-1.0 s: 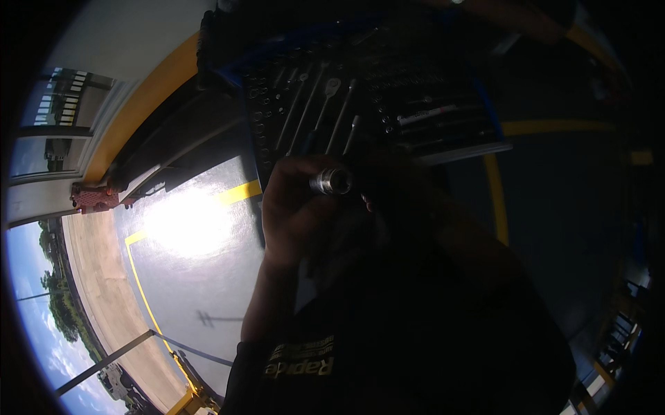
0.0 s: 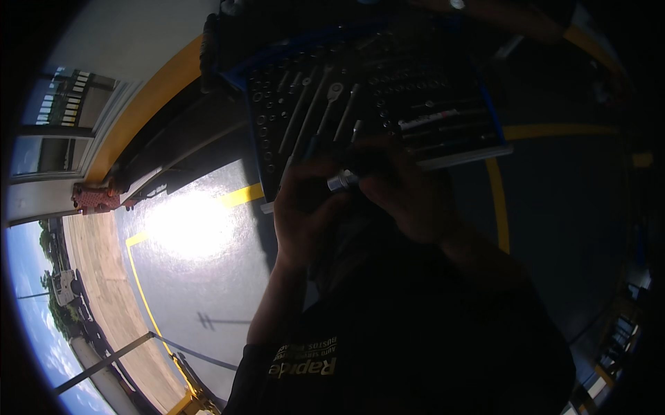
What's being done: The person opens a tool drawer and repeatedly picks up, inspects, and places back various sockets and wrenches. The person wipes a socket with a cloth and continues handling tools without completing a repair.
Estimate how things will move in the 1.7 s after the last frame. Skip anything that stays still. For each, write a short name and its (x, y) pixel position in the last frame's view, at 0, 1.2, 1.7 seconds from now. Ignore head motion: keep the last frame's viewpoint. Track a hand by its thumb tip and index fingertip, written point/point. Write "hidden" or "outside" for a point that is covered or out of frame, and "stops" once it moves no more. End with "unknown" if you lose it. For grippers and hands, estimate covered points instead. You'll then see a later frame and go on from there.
left hand: (348, 199)/(330, 166) (352, 197)/(336, 162) (363, 198)/(344, 163)
right hand: (372, 176)/(359, 144) (365, 180)/(360, 155) (383, 149)/(376, 131)

